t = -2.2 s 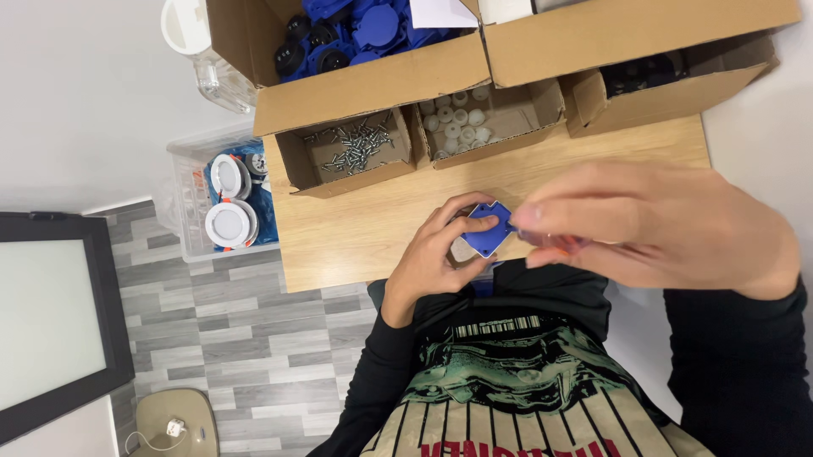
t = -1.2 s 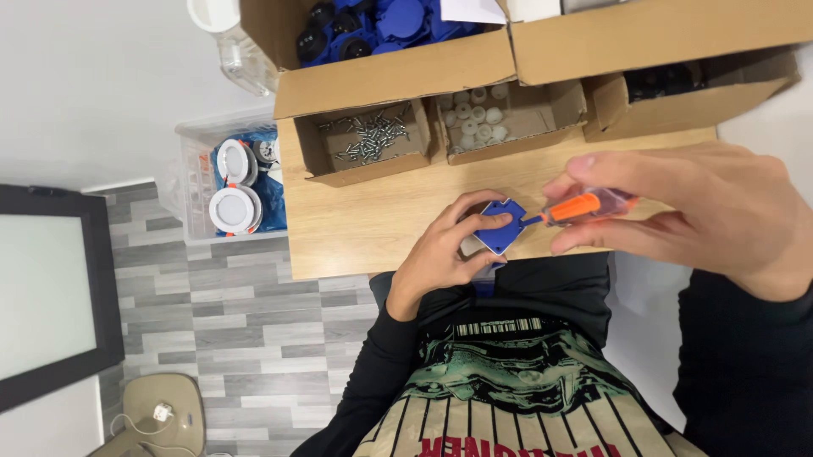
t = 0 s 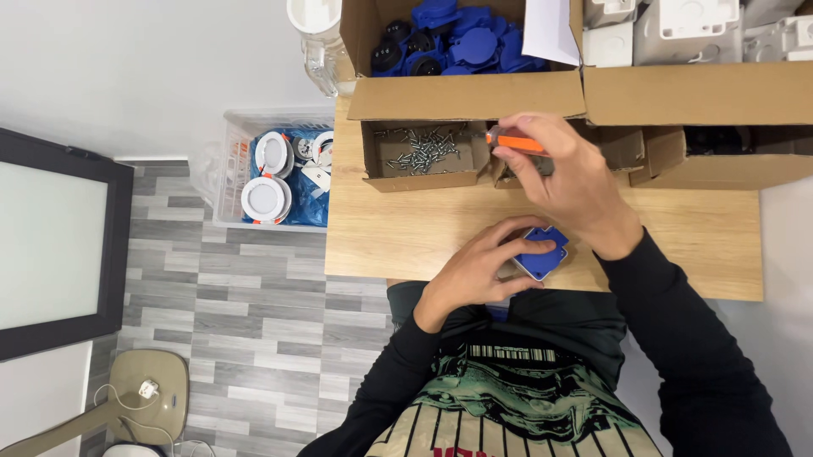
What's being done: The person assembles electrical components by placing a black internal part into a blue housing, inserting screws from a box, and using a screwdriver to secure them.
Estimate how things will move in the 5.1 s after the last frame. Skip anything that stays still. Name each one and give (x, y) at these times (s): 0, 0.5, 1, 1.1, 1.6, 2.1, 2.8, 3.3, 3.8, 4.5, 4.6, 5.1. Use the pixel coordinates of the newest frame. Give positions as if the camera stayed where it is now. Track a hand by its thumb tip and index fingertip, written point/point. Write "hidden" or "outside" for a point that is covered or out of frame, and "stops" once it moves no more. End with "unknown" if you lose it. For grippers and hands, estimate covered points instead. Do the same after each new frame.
orange-handled screwdriver: (506, 141) (575, 149) (672, 216) (672, 224) (677, 232) (706, 235) (675, 255) (651, 266) (648, 271) (648, 272) (648, 279) (638, 275)
small silver screw: hidden (458, 136) (474, 198) (476, 207) (485, 218) (542, 256) (563, 263) stops
left hand: (545, 283)/(554, 245) (548, 282)/(548, 238) (474, 214)/(465, 189) (481, 214)/(475, 191) (487, 219)/(488, 209) (547, 274)/(546, 239) (533, 269)/(551, 236) (545, 276)/(548, 237) stops
right hand: (496, 147)/(518, 119) (589, 158)/(643, 125) (724, 227)/outside (717, 237)/outside (726, 240)/outside (751, 237)/(716, 201) (683, 271)/(760, 217) (612, 296)/(680, 234) (696, 285)/(679, 253) (679, 294)/(669, 258) (689, 298)/(670, 274) (591, 297)/(664, 246)

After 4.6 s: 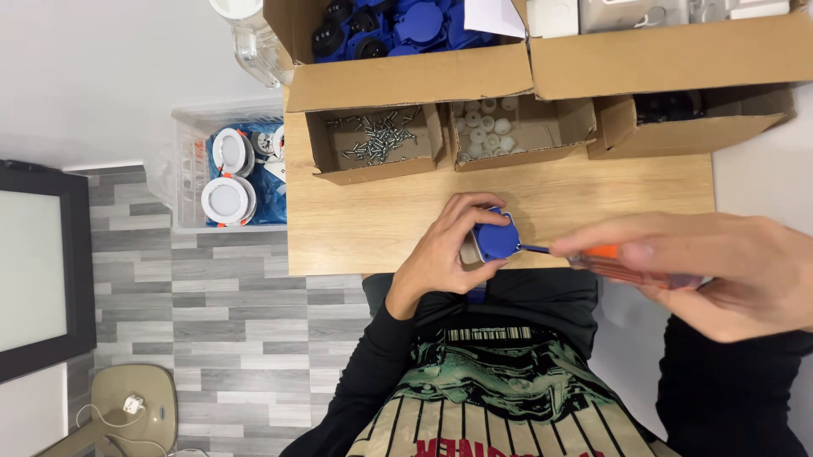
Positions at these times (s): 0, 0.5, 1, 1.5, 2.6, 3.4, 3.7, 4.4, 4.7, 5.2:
orange-handled screwdriver: (600, 256) (591, 253) (592, 256) (586, 253) (592, 257) (584, 254) (583, 261) (587, 168) (458, 132) (461, 128)
left hand: (508, 262)/(507, 223) (509, 262)/(507, 224) (509, 263)/(507, 223) (509, 260)/(508, 222) (510, 262)/(509, 223) (509, 262)/(507, 224) (509, 264)/(507, 224) (510, 273)/(500, 223) (509, 283)/(496, 225) (507, 291)/(496, 223)
right hand: (642, 271)/(616, 252) (549, 278)/(612, 222) (612, 278)/(619, 232) (591, 279)/(594, 242) (651, 274)/(610, 260) (580, 300)/(588, 241) (589, 289)/(593, 245) (633, 175)/(632, 135) (463, 144)/(486, 114) (462, 136)/(472, 108)

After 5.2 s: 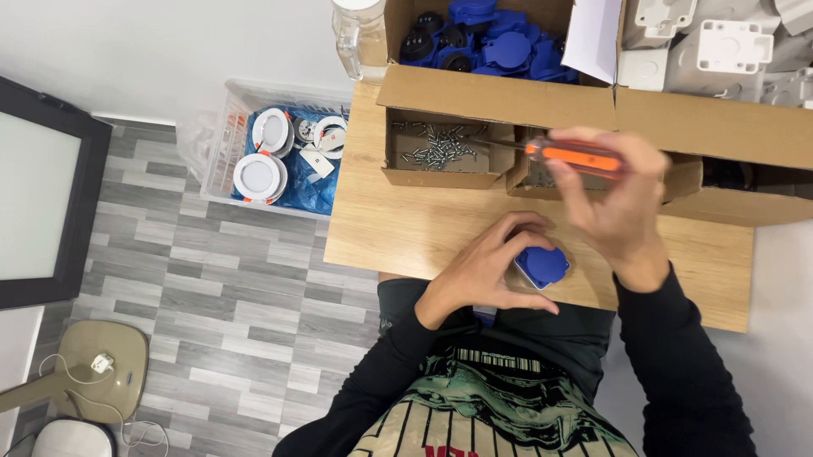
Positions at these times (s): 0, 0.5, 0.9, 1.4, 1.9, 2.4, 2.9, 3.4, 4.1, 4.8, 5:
orange-handled screwdriver: (550, 151) (668, 207) (674, 249) (687, 264) (713, 277) (738, 302) (705, 282) (677, 295) (674, 287) (679, 290) (673, 297)
small silver screw: hidden (548, 242) (548, 242) (548, 242) (548, 242) hidden hidden hidden (521, 271) stops
small silver screw: (567, 265) (571, 266) (571, 266) (571, 266) hidden hidden hidden (552, 254) stops
small silver screw: (462, 137) (488, 175) (485, 218) (499, 230) (529, 254) (589, 285) (585, 279) stops
left hand: (553, 316)/(553, 249) (488, 227)/(487, 202) (489, 228)/(487, 208) (498, 232)/(504, 223) (530, 258)/(533, 247) (541, 285)/(564, 259) (555, 296)/(557, 262) (557, 305)/(550, 267) stops
right hand: (549, 159)/(566, 135) (713, 220)/(789, 208) (731, 265)/(804, 241) (752, 289)/outside (795, 300)/(751, 248) (808, 323)/(776, 272) (724, 296)/outside (696, 319)/(676, 246) (618, 312)/(727, 254) (644, 296)/(718, 248) (612, 293)/(715, 291)

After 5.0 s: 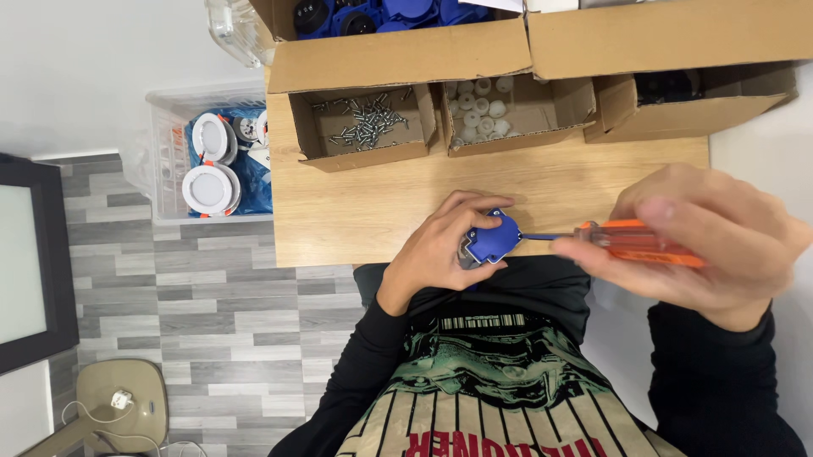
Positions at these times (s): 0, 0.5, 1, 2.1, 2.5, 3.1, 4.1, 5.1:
blue socket housing with grey base: (490, 239) (490, 239) (491, 239) (492, 239) (491, 240) (492, 240) (492, 228) (494, 218)
orange-handled screwdriver: (610, 239) (625, 278) (619, 247) (606, 242) (603, 258) (599, 241) (455, 111) (605, 164)
small silver screw: (497, 213) (497, 214) (497, 214) (497, 215) (498, 215) (497, 214) (483, 204) (473, 203)
small silver screw: (520, 236) (519, 237) (519, 236) (522, 236) (523, 238) (522, 238) (514, 215) (505, 196)
left hand: (508, 267)/(495, 229) (508, 267)/(495, 229) (509, 267)/(496, 229) (510, 268)/(497, 229) (510, 268)/(496, 229) (509, 268)/(496, 228) (499, 256)/(499, 210) (451, 217)/(437, 184)
right hand: (551, 245)/(650, 224) (671, 292)/(625, 276) (579, 278)/(629, 236) (546, 258)/(635, 208) (645, 276)/(617, 251) (566, 268)/(623, 193) (449, 128)/(478, 94) (676, 181)/(728, 152)

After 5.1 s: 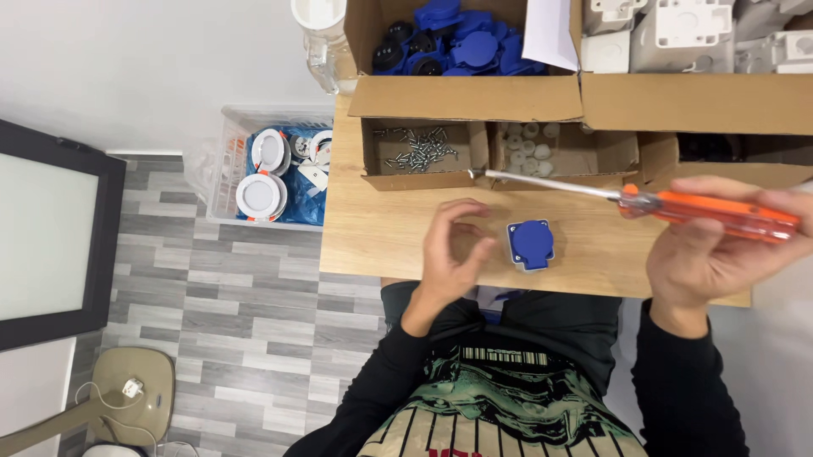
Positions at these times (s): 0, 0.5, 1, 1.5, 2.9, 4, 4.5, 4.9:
orange-handled screwdriver: (645, 202) (663, 244) (673, 254) (705, 257) (651, 231) (637, 238) (633, 250) (629, 250)
small silver screw: (473, 173) (483, 210) (494, 219) (532, 246) (561, 247) stops
left hand: (492, 238)/(482, 207) (489, 223)/(483, 203) (493, 223)/(493, 214) (535, 251)/(531, 244) (544, 274)/(550, 233) stops
right hand: (713, 222)/(764, 201) (745, 277)/(792, 245) (748, 287)/(807, 250) (806, 278)/(740, 237) (629, 240)/(717, 180) (607, 271)/(664, 193) (653, 273)/(634, 223) (625, 279)/(643, 228)

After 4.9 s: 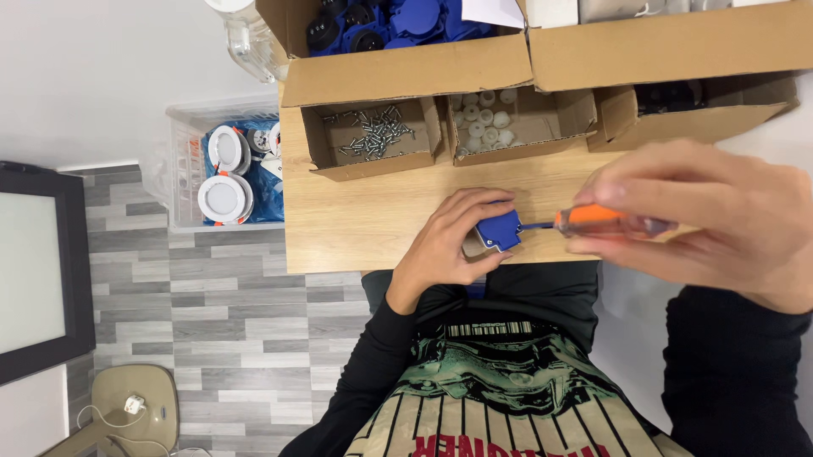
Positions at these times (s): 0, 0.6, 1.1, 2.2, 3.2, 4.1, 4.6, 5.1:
right hand: (587, 251)/(598, 198) (592, 251)/(583, 203) (557, 250)/(588, 192) (548, 235)/(584, 171) (530, 235)/(587, 178) (563, 242)/(586, 173) (620, 226)/(568, 217) (566, 271)/(557, 219)

